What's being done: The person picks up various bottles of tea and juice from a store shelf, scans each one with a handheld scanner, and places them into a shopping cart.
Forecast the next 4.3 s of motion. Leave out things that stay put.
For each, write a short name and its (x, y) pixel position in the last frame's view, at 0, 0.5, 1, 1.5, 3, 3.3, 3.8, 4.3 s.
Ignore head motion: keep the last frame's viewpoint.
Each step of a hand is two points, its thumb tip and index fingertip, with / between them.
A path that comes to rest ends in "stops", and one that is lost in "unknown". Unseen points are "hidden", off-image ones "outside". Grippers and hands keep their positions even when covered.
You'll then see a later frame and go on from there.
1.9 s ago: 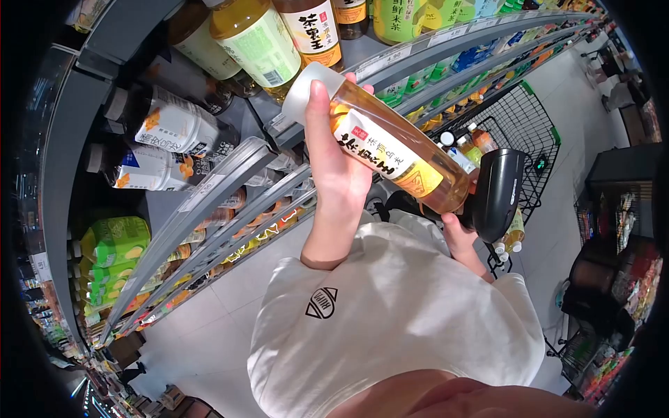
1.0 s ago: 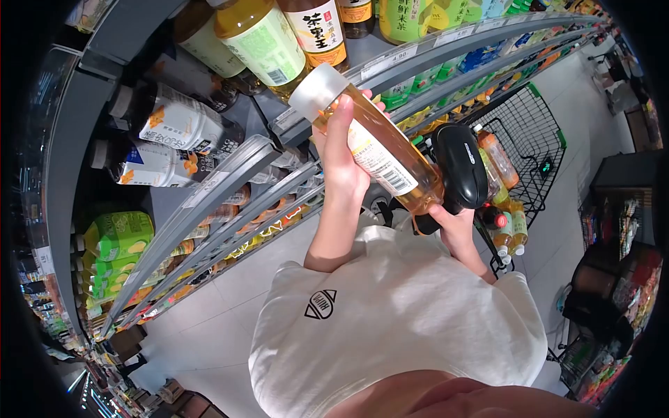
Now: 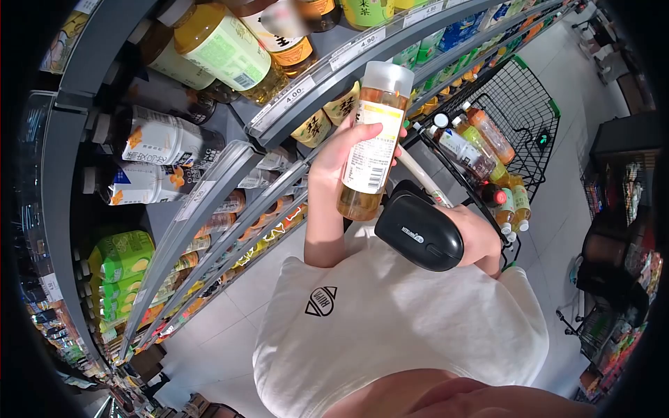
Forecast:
amber tea bottle with wide frosted cap: (372, 144) (364, 155) (424, 137) (540, 166) (534, 190) stops
black handheld barcode scanner: (419, 230) (413, 220) (447, 202) (529, 232) (531, 249) stops
black wire shopping cart with green trim: (495, 138) (495, 138) (495, 138) (495, 138) (506, 150) stops
left hand: (381, 127)/(391, 107) (369, 146)/(381, 119) (437, 144)/(431, 123) (545, 192)/(552, 161) (455, 186)/(460, 181) (455, 185)/(460, 187) (456, 187)/(462, 191) (460, 190)/(465, 197)
right hand: (433, 261)/(416, 215) (423, 252)/(413, 204) (444, 239)/(451, 191) (516, 263)/(534, 223) (524, 279)/(532, 241) (524, 274)/(531, 238) (524, 274)/(535, 244) (520, 279)/(530, 248)

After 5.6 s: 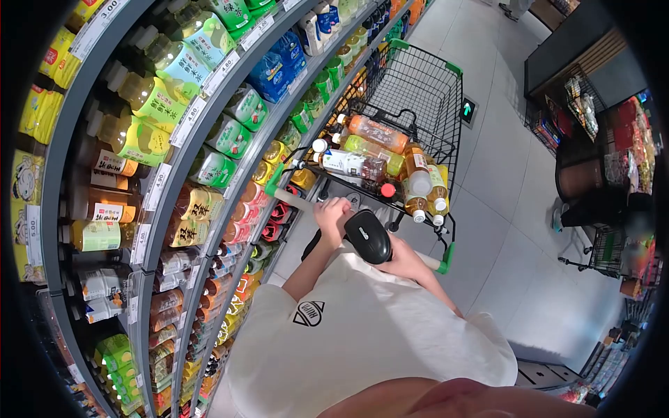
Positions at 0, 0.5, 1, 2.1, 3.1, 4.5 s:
black handheld barcode scanner: (368, 236) (347, 178) (329, 148) (326, 145) (308, 160) (327, 121)
black wire shopping cart with green trim: (395, 134) (407, 117) (414, 104) (416, 100) stops
tea bottle with lime-green label: (153, 99) (153, 99) (153, 99) (153, 99) (153, 99) (207, 127)
left hand: (348, 207)/(348, 210) (369, 177)/(367, 175) (380, 155)/(372, 153) (376, 148)/(370, 150) (171, 86)/(161, 88) (187, 156)/(167, 165)
right hand: (374, 266)/(372, 234) (353, 203)/(349, 177) (338, 170)/(329, 145) (341, 165)/(322, 143) (322, 181)/(311, 162) (329, 138)/(304, 119)

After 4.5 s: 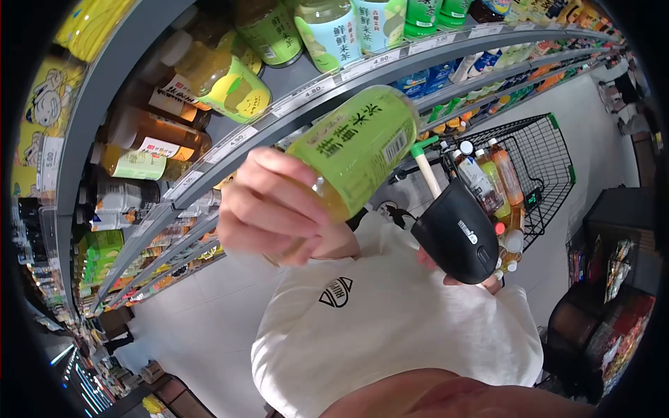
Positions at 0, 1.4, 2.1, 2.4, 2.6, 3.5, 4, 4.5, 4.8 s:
black handheld barcode scanner: (457, 234) (499, 272) (531, 271) (527, 274) (529, 278) (512, 293) (495, 302) (504, 303) (516, 305)
black wire shopping cart with green trim: (510, 182) (510, 182) (510, 182) (510, 182) (510, 182) (510, 182) (518, 186) (520, 186) (526, 191)
tea bottle with lime-green label: (340, 162) (529, 190) (528, 177) (515, 167) (508, 164) (518, 172) (441, 178) (418, 175) (426, 193)
left hand: (313, 235)/(281, 238) (541, 206)/(551, 191) (541, 172)/(541, 160) (529, 155)/(525, 148) (522, 150)/(517, 144) (530, 168)/(530, 160) (470, 169)/(467, 162) (450, 176)/(447, 172) (457, 196)/(453, 190)
right hand: (449, 256)/(437, 207) (476, 305)/(506, 264) (516, 300)/(534, 264) (514, 303)/(534, 265) (516, 307)/(536, 269) (496, 297)/(507, 293) (484, 298)/(490, 302) (495, 292)/(499, 296) (508, 300)/(512, 298)

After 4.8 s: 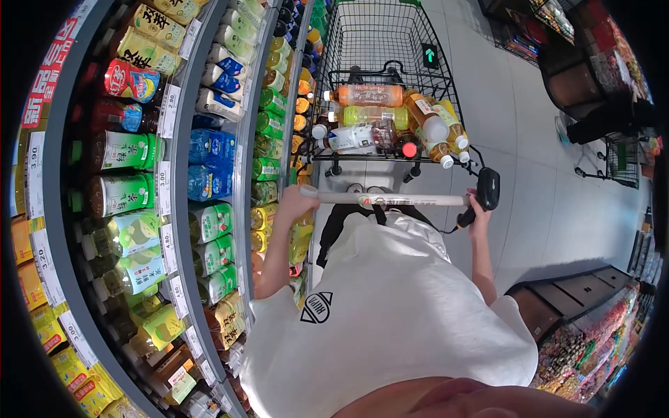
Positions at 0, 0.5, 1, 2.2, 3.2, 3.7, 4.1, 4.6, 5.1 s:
black handheld barcode scanner: (487, 189) (512, 147) (521, 128) (495, 200) (463, 189) (368, 214) (293, 266) (271, 304) (264, 308)
black wire shopping cart with green trim: (389, 88) (391, 74) (398, 67) (396, 97) (391, 103) (375, 107) stops
tea bottle with lime-green label: (301, 230) (352, 235) (376, 236) (377, 143) (381, 117) stops
left hand: (318, 205)/(314, 202) (367, 207)/(358, 198) (391, 208)/(379, 191) (324, 128)/(326, 126) (371, 134)/(363, 128) (280, 251)/(278, 242) (204, 307)/(196, 303) (169, 291)/(152, 294) (174, 288)/(166, 286)
right hand: (473, 197)/(478, 187) (504, 154)/(504, 144) (512, 135)/(511, 127) (482, 213)/(484, 201) (455, 212)/(454, 203) (376, 240)/(374, 231) (316, 285)/(304, 276) (291, 318)/(277, 304) (285, 321)/(269, 308)

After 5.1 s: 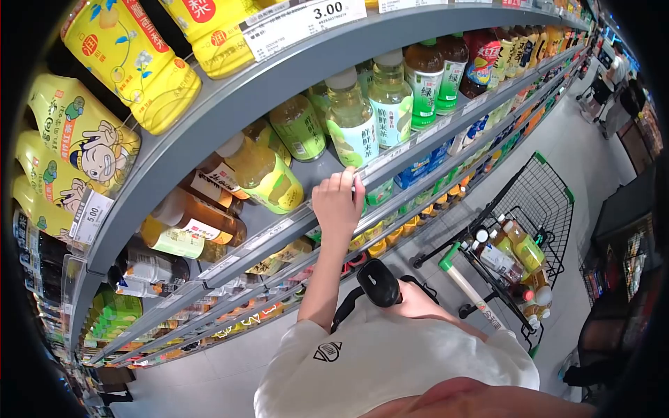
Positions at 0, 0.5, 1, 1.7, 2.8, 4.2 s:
black handheld barcode scanner: (378, 283) (377, 288) (385, 287) (388, 287) (421, 285) (477, 233)
tea bottle with light-blue label: (351, 123) (351, 123) (351, 123) (351, 123) (326, 170) (395, 245)
right hand: (385, 310)/(380, 287) (384, 315)/(380, 287) (387, 314)/(388, 293) (390, 313)/(391, 289) (417, 309)/(420, 289) (438, 253)/(445, 242)

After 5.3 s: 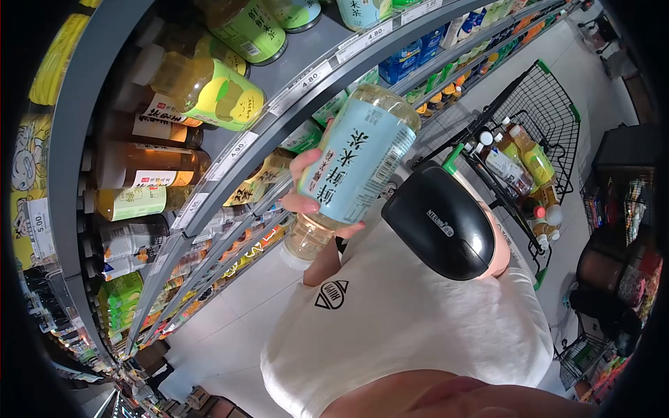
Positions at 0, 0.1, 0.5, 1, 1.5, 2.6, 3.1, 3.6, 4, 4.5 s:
black handheld barcode scanner: (439, 222) (440, 219) (456, 213) (495, 187) (478, 205) (456, 212) (463, 218) (522, 241) (512, 216) (477, 219)
tea bottle with light-blue label: (353, 167) (353, 169) (359, 179) (380, 187) (389, 185) (382, 186) (381, 192) (379, 184) (379, 178) (452, 150)
left hand: (368, 230)/(316, 205) (370, 231)/(320, 209) (382, 228)/(332, 217) (402, 240)/(356, 236) (403, 244)/(366, 235) (396, 245)/(341, 231) (400, 255)/(355, 250) (411, 230)/(377, 240) (390, 236)/(340, 205) (449, 167)/(435, 127)
right hand: (444, 272)/(436, 229) (446, 269)/(436, 226) (469, 271)/(466, 237) (450, 259)/(453, 229) (464, 217)/(474, 192) (453, 214)/(439, 186) (466, 248)/(440, 222) (473, 244)/(453, 220) (478, 256)/(468, 228) (471, 251)/(475, 215)

